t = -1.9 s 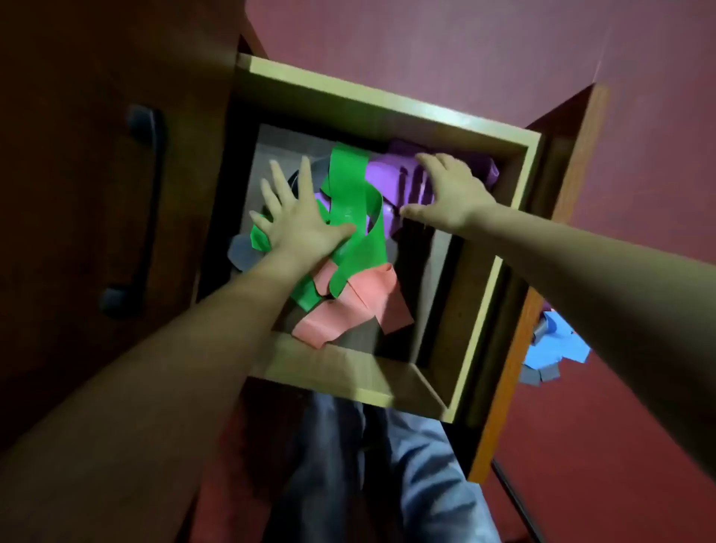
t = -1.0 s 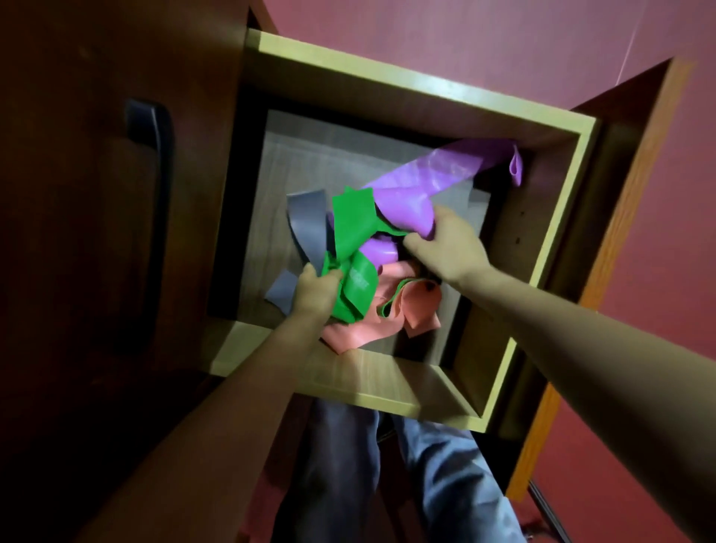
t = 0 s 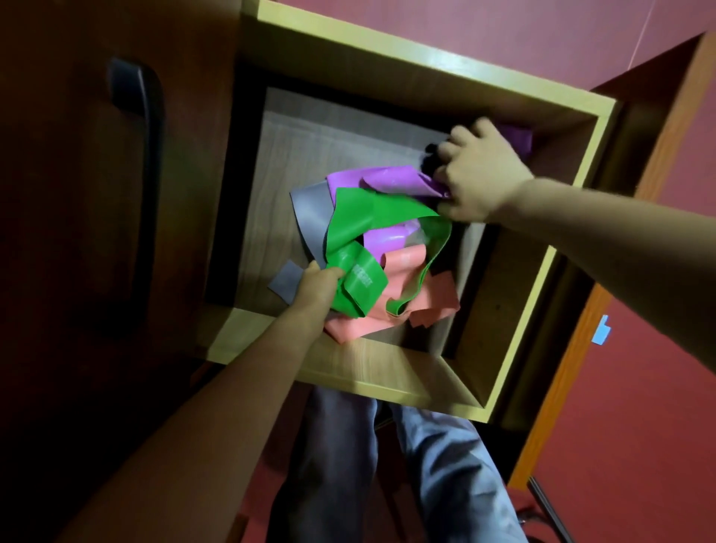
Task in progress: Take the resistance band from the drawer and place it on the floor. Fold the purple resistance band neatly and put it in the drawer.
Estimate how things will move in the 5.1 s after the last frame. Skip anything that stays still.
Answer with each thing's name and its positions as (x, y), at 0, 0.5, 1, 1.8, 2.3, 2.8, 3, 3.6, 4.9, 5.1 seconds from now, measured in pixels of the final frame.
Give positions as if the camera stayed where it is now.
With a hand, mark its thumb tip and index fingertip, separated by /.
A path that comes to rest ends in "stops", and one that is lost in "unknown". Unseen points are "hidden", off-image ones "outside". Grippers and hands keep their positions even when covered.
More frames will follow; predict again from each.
bunch of colored resistance bands: (375, 249) (380, 253) (388, 303) (616, 360) (586, 317) (566, 298) stops
left hand: (342, 271)/(340, 266) (373, 288)/(371, 281) (402, 316)/(407, 317) outside outside outside outside outside (580, 322)/(574, 308) (588, 320)/(588, 325)
right hand: (431, 203)/(454, 181) (404, 279)/(418, 258) (432, 350)/(422, 327) outside outside outside outside outside (574, 331)/(583, 327) (582, 327)/(593, 324)

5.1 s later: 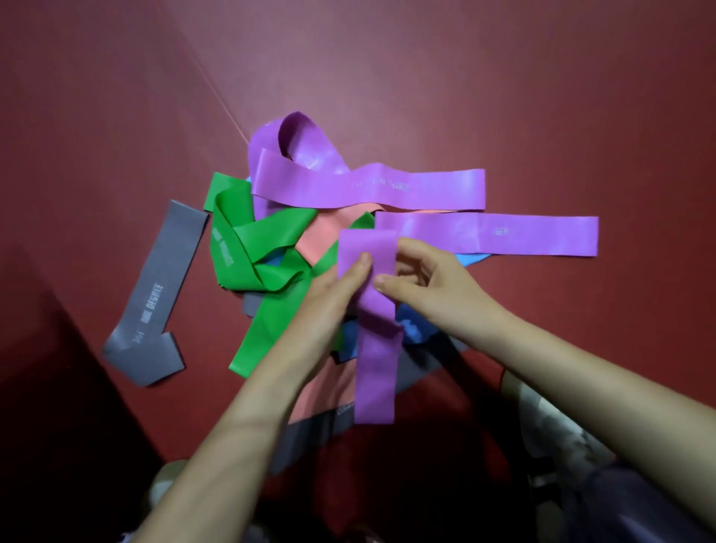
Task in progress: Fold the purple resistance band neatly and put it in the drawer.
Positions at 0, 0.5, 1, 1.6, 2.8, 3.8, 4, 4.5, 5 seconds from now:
purple resistance band: (375, 322) (423, 309) (414, 293) (373, 287) (415, 333) (364, 317) (360, 311) (363, 296) (366, 292)
purple resistance band: (369, 186) (366, 187) (379, 184) (320, 190) (378, 257) (368, 280) (374, 274) (371, 281) (368, 281)
left hand: (375, 256)/(396, 259) (353, 235)/(377, 237) (354, 217)/(386, 220) (372, 206)/(401, 221) (421, 294)/(429, 303) (335, 195)/(371, 201) (315, 197)/(365, 199) (317, 200)/(332, 203) (314, 203)/(325, 213)
right hand: (371, 280)/(364, 264) (456, 199)/(467, 159) (459, 180)/(463, 165) (403, 202)/(393, 205) (361, 209)/(367, 184) (352, 216)/(347, 199) (352, 203)/(346, 180) (415, 222)/(400, 207) (399, 247)/(408, 235)

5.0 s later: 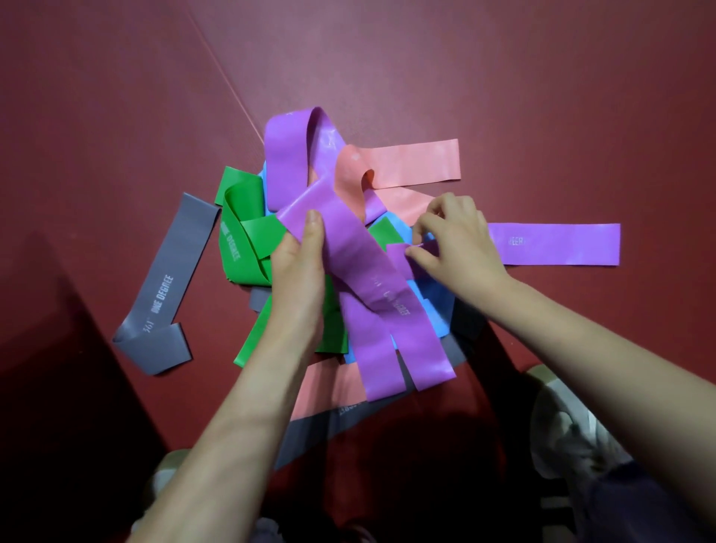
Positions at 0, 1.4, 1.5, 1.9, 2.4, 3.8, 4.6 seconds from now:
purple resistance band: (364, 300) (370, 305) (367, 305) (363, 288) (358, 283) (352, 294) (343, 300)
purple resistance band: (512, 244) (367, 267) (363, 266) (343, 260) (336, 276) (342, 313) hidden
left hand: (322, 201)/(333, 211) (346, 197)/(383, 203) (338, 196)/(371, 196) (315, 194)/(357, 198) (303, 193)/(346, 191) (301, 199)/(337, 198) (282, 212)/(310, 220)
right hand: (408, 248)/(418, 236) (354, 203)/(370, 196) (361, 210)/(370, 193) (382, 278)/(392, 283) (359, 312)/(350, 296) (373, 359)/(382, 365) (380, 261)/(372, 270)

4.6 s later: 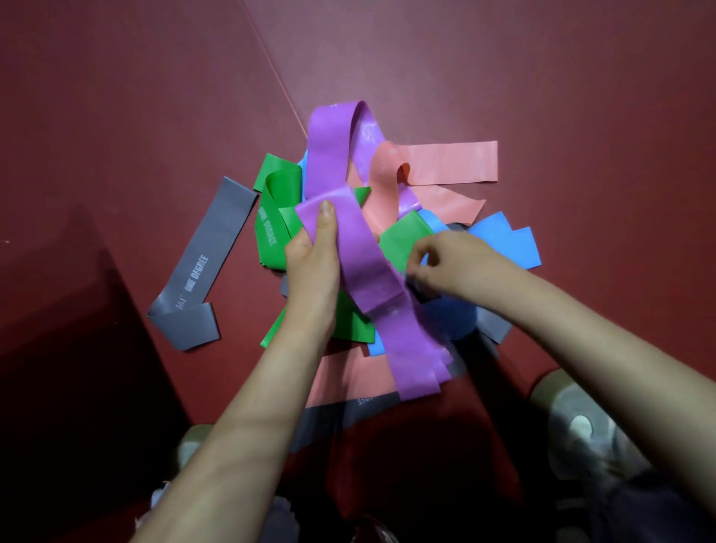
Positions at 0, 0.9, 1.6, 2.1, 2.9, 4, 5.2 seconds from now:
purple resistance band: (378, 291) (360, 301) (364, 297) (366, 295) (374, 302) (366, 289) (340, 279)
purple resistance band: (345, 140) (335, 140) (335, 133) (338, 172) (339, 212) (330, 237) hidden
left hand: (326, 201)/(352, 210) (300, 212)/(312, 223) (302, 216)/(317, 212) (301, 215)/(321, 210) (292, 216)/(321, 217) (323, 206)/(340, 215) (234, 228)/(256, 220)
right hand: (415, 256)/(405, 264) (346, 191)/(332, 180) (389, 163)/(347, 124) (372, 185)/(354, 178) (357, 234)/(364, 232) (336, 215)/(352, 206) (361, 274)/(367, 264)

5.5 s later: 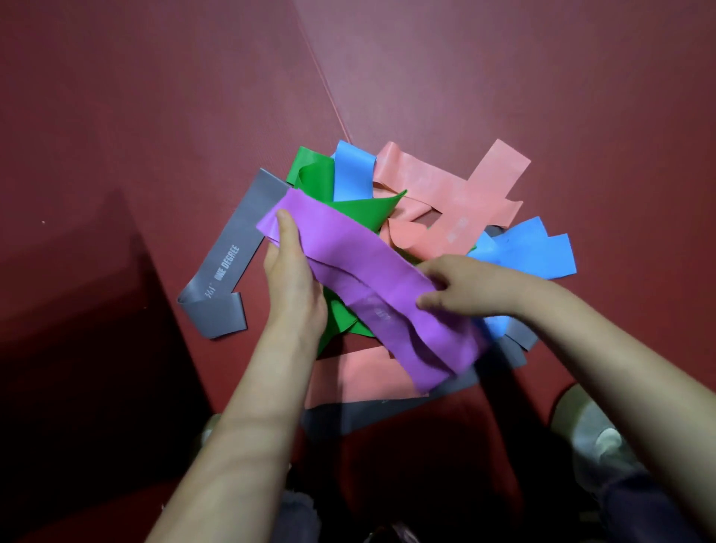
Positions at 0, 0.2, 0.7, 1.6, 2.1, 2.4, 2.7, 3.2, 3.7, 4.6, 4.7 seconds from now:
purple resistance band: (371, 286) (370, 288) (370, 293) (375, 283) (383, 278) (388, 279) (405, 274) (424, 260) (415, 292) (407, 272) (412, 274)
left hand: (284, 210)/(302, 202) (287, 208)/(306, 203) (290, 209)/(315, 206) (297, 205)/(315, 205) (291, 203)/(313, 197) (307, 192)/(333, 195) (353, 175)/(382, 188) (411, 235)/(422, 244) (400, 255)/(412, 249) (398, 233)/(399, 215) (402, 230)/(399, 212)
right hand: (412, 300)/(404, 297) (410, 324)/(422, 323) (403, 363)/(436, 347) (412, 338)/(422, 318) (442, 335)/(445, 327) (459, 294)/(440, 279) (389, 226)/(385, 205) (428, 204)/(438, 187) (429, 248)/(412, 247) (409, 252)/(395, 257) (412, 258)/(399, 247)

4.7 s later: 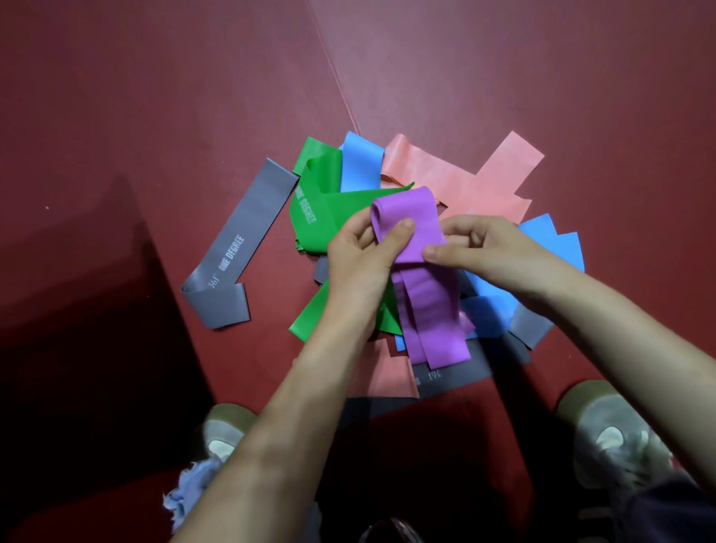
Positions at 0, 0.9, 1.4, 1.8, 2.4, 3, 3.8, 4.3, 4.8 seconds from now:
purple resistance band: (420, 269) (428, 273) (422, 270) (410, 247) (430, 242) (435, 252) (410, 154) hidden hidden
left hand: (411, 223)/(408, 206) (410, 235)/(426, 243) (418, 228)/(434, 235) (404, 210)/(403, 206) (435, 241)/(418, 197) (406, 219)/(433, 228) (390, 90)/(361, 116) unknown
right hand: (421, 252)/(407, 241) (438, 241)/(448, 217) (473, 244)/(432, 227) (416, 252)/(400, 251) (434, 236)/(424, 223) (445, 264)/(436, 225) (438, 115)/(389, 116) unknown

